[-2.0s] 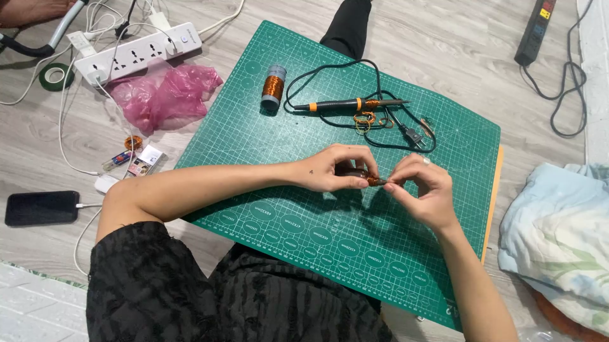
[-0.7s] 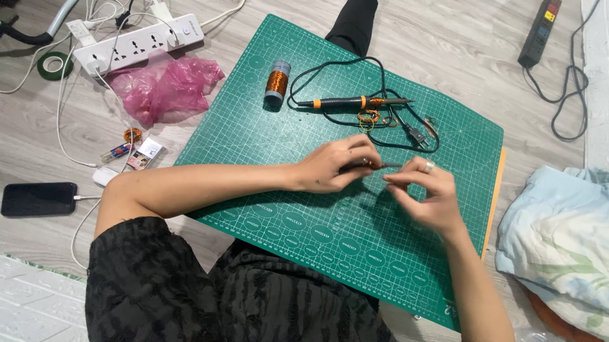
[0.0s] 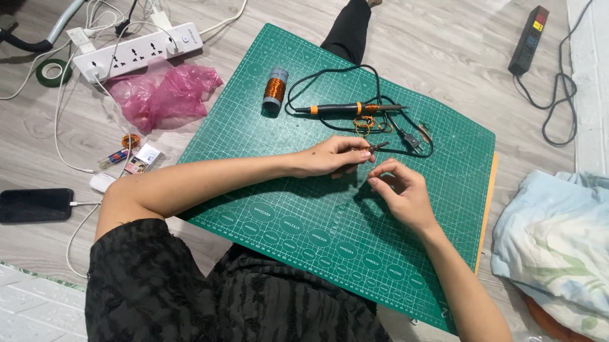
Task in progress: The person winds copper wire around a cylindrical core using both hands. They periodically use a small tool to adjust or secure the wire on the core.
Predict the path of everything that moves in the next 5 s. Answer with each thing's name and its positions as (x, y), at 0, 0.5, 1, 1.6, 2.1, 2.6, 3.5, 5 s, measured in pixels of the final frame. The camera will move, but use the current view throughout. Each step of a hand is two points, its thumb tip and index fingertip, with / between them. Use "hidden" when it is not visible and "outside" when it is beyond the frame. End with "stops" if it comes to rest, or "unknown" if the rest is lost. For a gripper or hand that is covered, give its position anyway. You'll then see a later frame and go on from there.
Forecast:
brown and amber screwdriver-like tool: (350, 159) (342, 161) (341, 164) (339, 163) (339, 162) (338, 156) stops
left hand: (367, 150)/(369, 161) (358, 143)/(361, 148) (358, 146)/(359, 154) (358, 145)/(357, 151) (355, 142)/(355, 148) (347, 132)/(351, 128) (347, 131)/(352, 129) (348, 135)/(355, 133)
right hand: (371, 179)/(370, 173) (376, 171)/(382, 164) (363, 180)/(361, 178) (349, 194)/(351, 194) (329, 204)/(325, 205) (338, 193)/(339, 194) (376, 180)/(364, 180) (356, 177)/(350, 176)

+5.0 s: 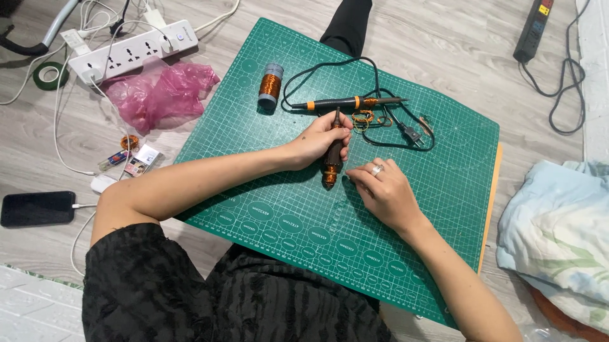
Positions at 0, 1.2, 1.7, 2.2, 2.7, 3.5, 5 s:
left hand: (345, 129)/(352, 127) (338, 116)/(340, 111) (338, 116)/(340, 114) (345, 126)/(352, 125) stops
right hand: (353, 173)/(348, 171) (345, 198)/(337, 193) (379, 182)/(365, 175) (345, 180)/(345, 170) (360, 182)/(346, 180) (348, 200)/(333, 193) (390, 177)/(370, 175)

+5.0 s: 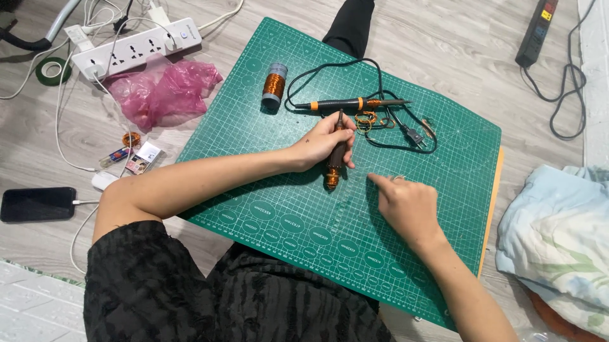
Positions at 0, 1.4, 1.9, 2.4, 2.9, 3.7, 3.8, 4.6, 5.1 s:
right hand: (393, 179)/(373, 177) (352, 173)/(352, 171) (339, 196)/(331, 196) (372, 190)/(365, 183) (360, 182)/(355, 165) (339, 195)/(332, 192) (342, 198)/(331, 200) (380, 176)/(376, 166) (359, 177)/(355, 175)

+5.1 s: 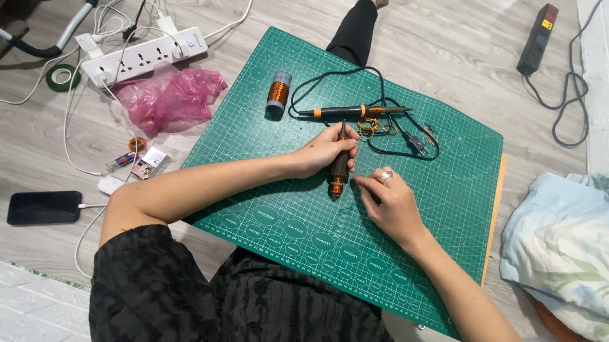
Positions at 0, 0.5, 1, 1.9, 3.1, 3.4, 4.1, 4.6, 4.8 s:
brown and amber screwdriver-like tool: (340, 162) (336, 155) (338, 158) (339, 159) (288, 110) (269, 82) (269, 82) (276, 88) (287, 116)
left hand: (352, 139)/(357, 138) (343, 126)/(347, 125) (349, 134)/(354, 132) (348, 134)/(354, 133) (311, 82)/(322, 74) (289, 53)/(297, 41) (288, 53)/(296, 41) (299, 58)/(307, 48) (316, 97)/(327, 90)
right hand: (361, 182)/(356, 179) (363, 200)/(351, 198) (384, 186)/(369, 171) (362, 185)/(356, 183) (410, 169)/(422, 156) (386, 184)/(386, 169) (397, 180)/(407, 152) (416, 174)/(432, 152) (415, 174)/(424, 175)

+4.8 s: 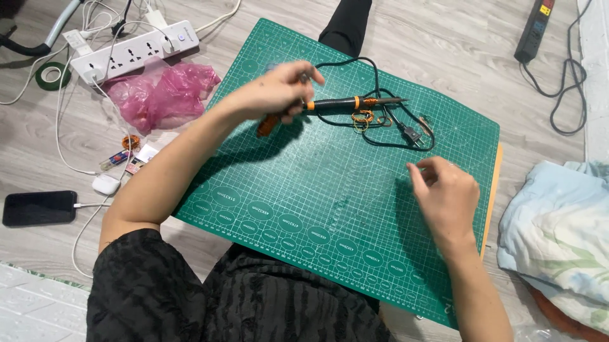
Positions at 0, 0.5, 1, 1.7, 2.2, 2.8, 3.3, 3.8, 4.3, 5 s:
brown and amber screwdriver-like tool: (282, 110) (310, 140) (343, 174) (347, 172) (352, 179) (353, 189) (351, 174) (351, 151) (353, 175) (352, 159)
left hand: (311, 90)/(322, 82) (357, 158)/(374, 143) (359, 176)/(367, 164) (364, 184)/(365, 169) (364, 194)/(366, 177) (362, 206)/(375, 176) (365, 185)/(369, 168) (364, 154)/(364, 138) (368, 187)/(372, 173) (369, 158)/(378, 148)
right hand: (413, 167)/(422, 168) (364, 176)/(368, 167) (367, 178)/(364, 176) (376, 177)/(367, 173) (383, 172)/(377, 170) (383, 173)/(387, 174) (394, 164)/(395, 165) (390, 163)/(376, 163) (392, 157)/(391, 155) (385, 168)/(381, 169)

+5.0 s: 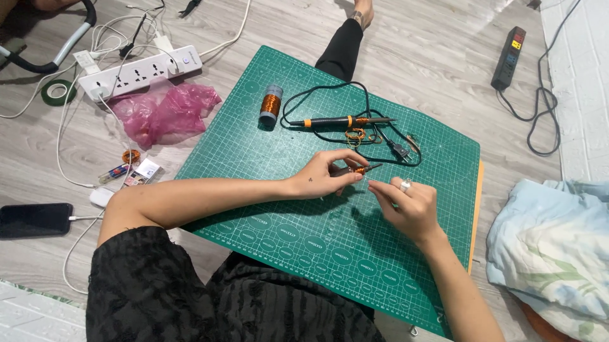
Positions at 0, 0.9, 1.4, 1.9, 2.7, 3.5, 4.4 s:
brown and amber screwdriver-like tool: (344, 175) (343, 173) (345, 195) (345, 194) (345, 192) (344, 199) (340, 172)
left hand: (360, 174)/(368, 165) (356, 172)/(363, 162) (359, 204)/(369, 184) (361, 199)/(365, 193) (357, 194)/(364, 190) (357, 205)/(364, 196) (352, 167)/(359, 159)
right hand: (375, 183)/(371, 184) (378, 190)/(366, 181) (376, 178)/(380, 180) (378, 180)/(397, 192) (379, 190)/(364, 190) (379, 179)/(385, 185) (379, 196)/(368, 194)

